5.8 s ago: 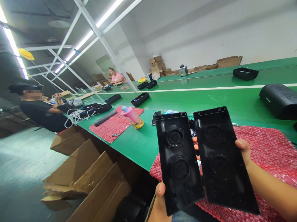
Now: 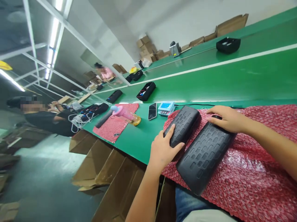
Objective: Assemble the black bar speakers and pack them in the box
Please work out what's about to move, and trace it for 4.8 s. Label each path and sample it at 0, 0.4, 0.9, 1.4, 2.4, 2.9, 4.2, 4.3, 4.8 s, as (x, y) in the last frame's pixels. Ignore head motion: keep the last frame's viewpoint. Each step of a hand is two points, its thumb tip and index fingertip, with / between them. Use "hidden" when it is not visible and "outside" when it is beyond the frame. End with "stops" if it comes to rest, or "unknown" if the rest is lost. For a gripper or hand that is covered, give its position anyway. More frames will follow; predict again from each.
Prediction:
black textured speaker cover: (182, 128) (182, 127) (183, 129) (184, 128) (171, 131) (171, 131) (169, 124) stops
black textured speaker cover: (206, 154) (205, 154) (209, 153) (209, 153) (204, 158) (204, 158) (198, 149) (197, 148) (194, 148)
black speaker base with drivers: (187, 136) (187, 135) (188, 136) (188, 135) (174, 138) (173, 139) (174, 132) stops
black speaker base with drivers: (211, 163) (210, 164) (214, 164) (214, 163) (210, 166) (210, 166) (203, 162) (202, 161) (200, 160)
left hand: (182, 143)/(173, 125) (182, 142)/(173, 124) (182, 144)/(174, 125) (182, 145)/(174, 125) (169, 142)/(168, 120) (177, 132)/(170, 117) (173, 128)/(170, 118) stops
right hand: (207, 118)/(205, 115) (206, 120)/(206, 118) (207, 121)/(207, 119) (207, 121)/(207, 119) (182, 126)/(170, 116) (181, 126)/(170, 115) (221, 145)/(201, 131) (218, 144)/(199, 131) (209, 150)/(196, 131)

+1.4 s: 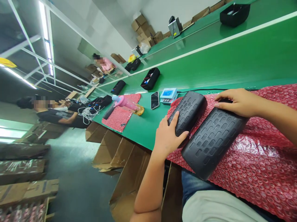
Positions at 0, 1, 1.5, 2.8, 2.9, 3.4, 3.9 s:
black textured speaker cover: (187, 115) (174, 118) (174, 119) (172, 112) stops
black textured speaker cover: (214, 139) (210, 144) (210, 144) (203, 136) (202, 135) (198, 135) (197, 133)
black speaker base with drivers: (192, 122) (177, 125) (176, 127) (177, 120) stops
black speaker base with drivers: (220, 149) (216, 152) (216, 152) (209, 148) (208, 147) (205, 147) (204, 145)
left hand: (186, 132)/(177, 112) (172, 129)/(170, 107) (181, 119)/(173, 105) (176, 115)/(173, 105) stops
right hand: (213, 106)/(213, 104) (185, 113)/(173, 103) (185, 112)/(172, 102) (229, 131)/(207, 117) (226, 130)/(205, 117) (216, 136)/(201, 117) (211, 140)/(202, 117)

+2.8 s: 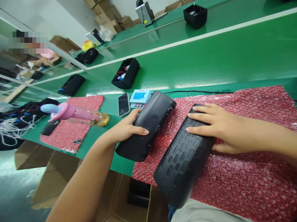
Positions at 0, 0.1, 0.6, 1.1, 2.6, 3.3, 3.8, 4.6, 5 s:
black textured speaker cover: (185, 154) (183, 153) (179, 152) (178, 150) (173, 146) (174, 145) (176, 145) (174, 146) (174, 146)
black speaker base with drivers: (192, 166) (191, 165) (187, 164) (186, 162) (181, 159) stops
left hand: (149, 129)/(146, 113) (149, 129)/(146, 113) (148, 129)/(147, 113) (147, 130)/(147, 113) (147, 130)/(146, 111) (150, 127)/(146, 113) (153, 126)/(147, 114) (156, 117)/(148, 111) (156, 118)/(148, 111)
right hand: (212, 144)/(187, 131) (209, 143)/(185, 131) (199, 153)/(181, 130) (194, 158)/(182, 131) (185, 155)/(177, 135) (185, 156)/(177, 135) (186, 157)/(178, 135) (186, 157)/(178, 136) (189, 156)/(177, 134)

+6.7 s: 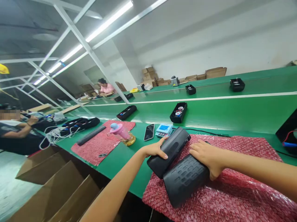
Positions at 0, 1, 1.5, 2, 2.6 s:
black textured speaker cover: (169, 148) (206, 99) (210, 106) stops
black textured speaker cover: (189, 175) (235, 101) (246, 107) stops
black speaker base with drivers: (173, 156) (207, 106) (210, 113) stops
black speaker base with drivers: (193, 186) (233, 108) (243, 114) stops
black speaker base with drivers: (179, 112) (179, 112) (183, 108) (187, 105) (197, 149)
left hand: (167, 157)/(169, 137) (208, 112)/(202, 97) (193, 105)/(189, 103) (189, 98)/(186, 102) (207, 146)/(196, 148)
right hand: (210, 178)/(192, 157) (231, 103)/(242, 93) (225, 113)/(227, 108) (240, 147)/(235, 151) (235, 184)/(239, 191)

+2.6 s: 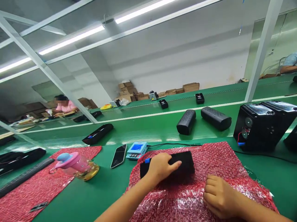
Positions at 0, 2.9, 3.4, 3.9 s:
black speaker base with drivers: (168, 168) hidden (177, 186) (177, 186)
left hand: (179, 162)/(170, 166) outside unknown

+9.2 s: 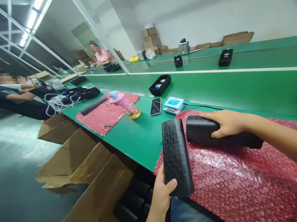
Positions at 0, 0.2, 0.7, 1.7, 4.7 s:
black textured speaker cover: (224, 125) (222, 124) (221, 125) (220, 125) (200, 136)
black speaker base with drivers: (160, 85) (160, 85) (160, 85) (160, 85) (186, 87)
right hand: (213, 134)/(198, 116) (213, 134)/(198, 116) (212, 133)/(197, 115) (212, 134)/(198, 115) (182, 93)/(188, 89)

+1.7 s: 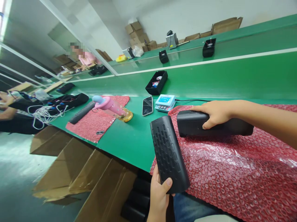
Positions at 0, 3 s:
black textured speaker cover: (214, 117) (195, 130)
black speaker base with drivers: (156, 83) (185, 84)
right hand: (203, 128)/(189, 110) (173, 89)/(179, 84)

